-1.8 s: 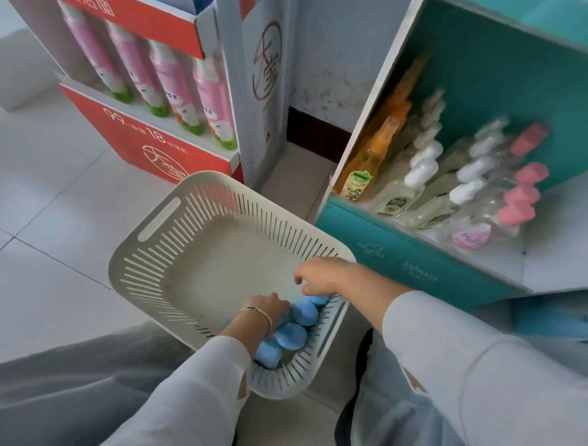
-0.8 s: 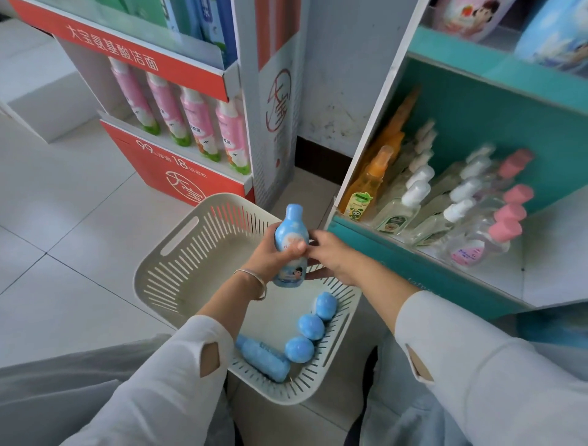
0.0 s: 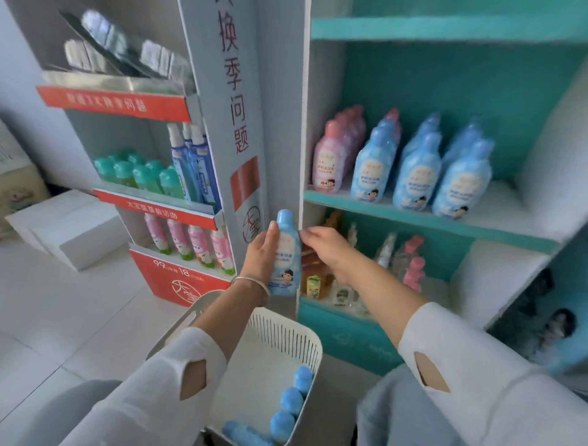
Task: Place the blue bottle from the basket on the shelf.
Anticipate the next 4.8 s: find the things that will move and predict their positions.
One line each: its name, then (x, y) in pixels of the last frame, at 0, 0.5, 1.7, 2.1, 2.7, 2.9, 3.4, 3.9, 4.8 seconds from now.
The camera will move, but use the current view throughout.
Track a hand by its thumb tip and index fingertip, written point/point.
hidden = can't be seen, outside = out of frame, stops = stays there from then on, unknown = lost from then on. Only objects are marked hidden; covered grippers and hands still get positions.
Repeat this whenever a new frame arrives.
blue baby wash bottle: (285, 255) (469, 184) (500, 153) (496, 153) (507, 145) stops
blue baby wash bottle: (291, 401) (291, 401) (291, 401) (291, 401) (291, 401) (291, 401) (291, 401) (291, 401) (271, 341)
left hand: (276, 224)/(287, 237) (484, 134)/(472, 154) (493, 134)/(490, 131) (494, 134)/(492, 132) (465, 148)/(467, 142) (379, 193)/(386, 185) (243, 316)/(247, 312) (284, 381)/(285, 374) (272, 326)/(271, 319)
right hand: (298, 229)/(288, 240) (488, 162)/(477, 155) (486, 158)/(508, 144) (478, 167)/(528, 143) (506, 144)/(501, 136) (406, 181)/(401, 176) (272, 318)/(270, 312) (285, 335)/(280, 331) (292, 322)/(290, 315)

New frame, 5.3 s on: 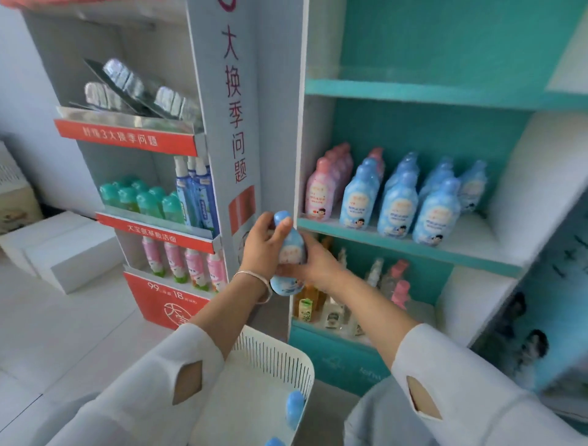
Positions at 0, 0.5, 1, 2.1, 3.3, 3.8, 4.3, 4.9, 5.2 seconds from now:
blue baby wash bottle: (288, 257) (441, 198) (485, 200) (474, 191) stops
blue baby wash bottle: (295, 407) (295, 407) (295, 407) (295, 407) (295, 407) (302, 399) (270, 378) (286, 306) (329, 255)
left hand: (290, 218)/(287, 229) (455, 194)/(437, 164) (486, 204)/(495, 189) (444, 218)/(447, 215) (285, 369)/(287, 370) (302, 399)/(303, 394) (269, 352)/(268, 354) (289, 262)/(279, 271) (325, 285)/(320, 267)
right hand: (271, 271)/(282, 239) (423, 213)/(435, 190) (472, 207)/(491, 195) (473, 202)/(468, 208) (280, 337)/(283, 336) (292, 336)/(293, 337) (281, 344)/(280, 340) (275, 321)/(280, 290) (322, 265)/(326, 246)

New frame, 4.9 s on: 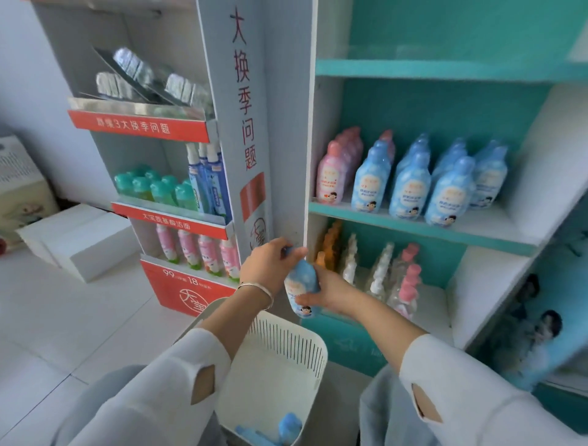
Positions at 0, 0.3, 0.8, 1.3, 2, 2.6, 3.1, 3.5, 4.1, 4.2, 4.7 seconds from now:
blue baby wash bottle: (300, 287) (343, 237) (490, 204) (493, 188) (490, 194) stops
blue baby wash bottle: (256, 437) (256, 437) (256, 437) (256, 437) (256, 437) (256, 437) (256, 437) (256, 437) (263, 428) (258, 416) (262, 333)
left hand: (303, 243)/(293, 253) (339, 265)/(334, 249) (487, 235)/(462, 212) (469, 211)/(474, 197) (425, 224)/(429, 220) (250, 315)/(255, 312) (258, 384)/(260, 380) (248, 417)/(257, 415) (259, 414)/(256, 406) (258, 401)/(255, 395) (266, 308)/(257, 306)
right hand: (291, 301)/(294, 273) (336, 246)/(339, 228) (467, 206)/(497, 196) (477, 197)/(509, 175) (445, 201)/(449, 192) (289, 304)/(284, 299) (271, 348)/(267, 344) (269, 361)/(268, 360) (271, 361)/(271, 359) (272, 357)/(271, 355) (279, 329)/(277, 302)

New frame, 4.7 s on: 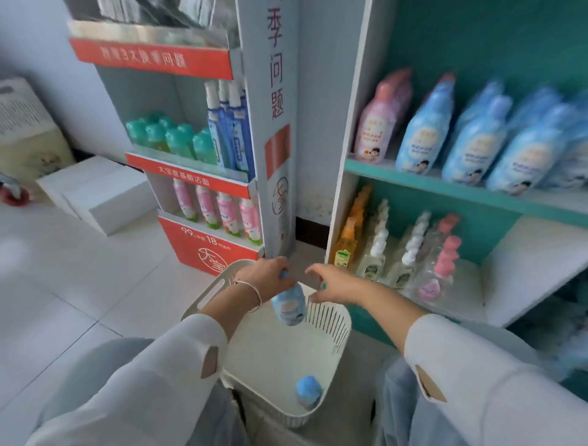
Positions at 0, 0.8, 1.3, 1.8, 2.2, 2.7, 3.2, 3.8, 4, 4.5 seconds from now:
blue baby wash bottle: (288, 301) (475, 176) outside outside outside (584, 165) stops
blue baby wash bottle: (309, 391) (309, 391) (309, 391) (309, 391) (309, 391) (309, 391) (309, 391) (307, 388) (303, 390) (291, 330)
left hand: (293, 275)/(282, 272) (475, 208)/(459, 179) (568, 181)/(566, 141) (545, 201)/(548, 165) (530, 207)/(534, 183) (411, 243)/(414, 229) (292, 283)/(294, 279) (284, 337)/(287, 334) (284, 348)/(287, 345) (286, 343)/(283, 323)
right hand: (307, 298)/(304, 269) (466, 159)/(490, 143) outside (560, 171)/outside (562, 169)/outside (445, 211)/(457, 199) (317, 296)/(316, 282) (303, 383)/(305, 368) (307, 378)/(305, 374) (290, 313)/(289, 312)

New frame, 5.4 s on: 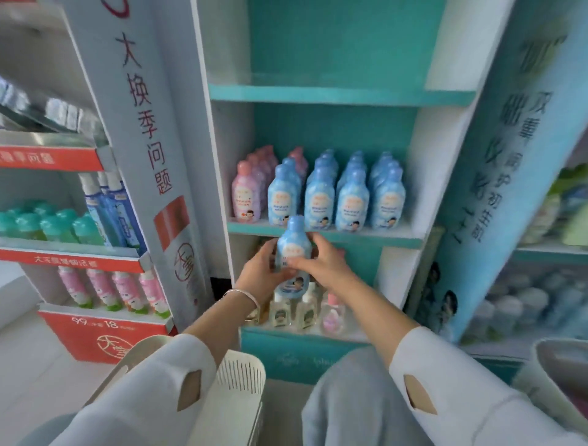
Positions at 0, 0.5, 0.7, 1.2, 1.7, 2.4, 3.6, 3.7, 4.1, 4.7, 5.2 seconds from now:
blue baby wash bottle: (389, 200) (389, 200) (389, 200) (389, 200) (376, 204) (381, 206) stops
blue baby wash bottle: (293, 257) (413, 191) (416, 190) (412, 184) (402, 189) (410, 205) (407, 192) stops
left hand: (299, 270)/(285, 240) (387, 203)/(387, 173) (386, 182)/(393, 156) (389, 167)/(391, 170) (379, 169)/(383, 164) (386, 169)/(393, 165) (352, 159)/(358, 154) (352, 160)/(356, 158) (357, 161)/(358, 160) (353, 158)/(356, 152) (349, 161)/(352, 154)
right hand: (285, 257)/(295, 236) (398, 182)/(418, 173) (402, 181)/(424, 173) (403, 182)/(415, 155) (399, 191)/(409, 171) (418, 176)/(410, 172) (388, 166)/(385, 159) (385, 168)/(384, 161) (379, 168)/(381, 165) (381, 160)/(383, 157) (376, 161)/(378, 160)

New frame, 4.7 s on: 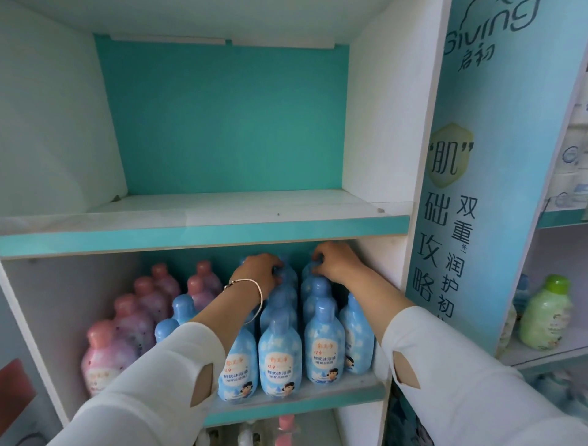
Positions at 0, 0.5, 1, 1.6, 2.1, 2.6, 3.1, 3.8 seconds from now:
left hand: (278, 273)/(281, 260) (274, 277)/(277, 262) (279, 258)/(285, 252) (273, 252)/(274, 250) (275, 257)/(276, 255) (239, 258)/(245, 265) (174, 328)/(187, 290) (179, 333)/(187, 313)
right hand: (313, 267)/(315, 260) (307, 269)/(310, 266) (319, 250)/(314, 254) (303, 249)/(303, 249) (308, 248)/(312, 245) (294, 262)/(292, 252) (225, 329)/(227, 304) (223, 329)/(234, 325)

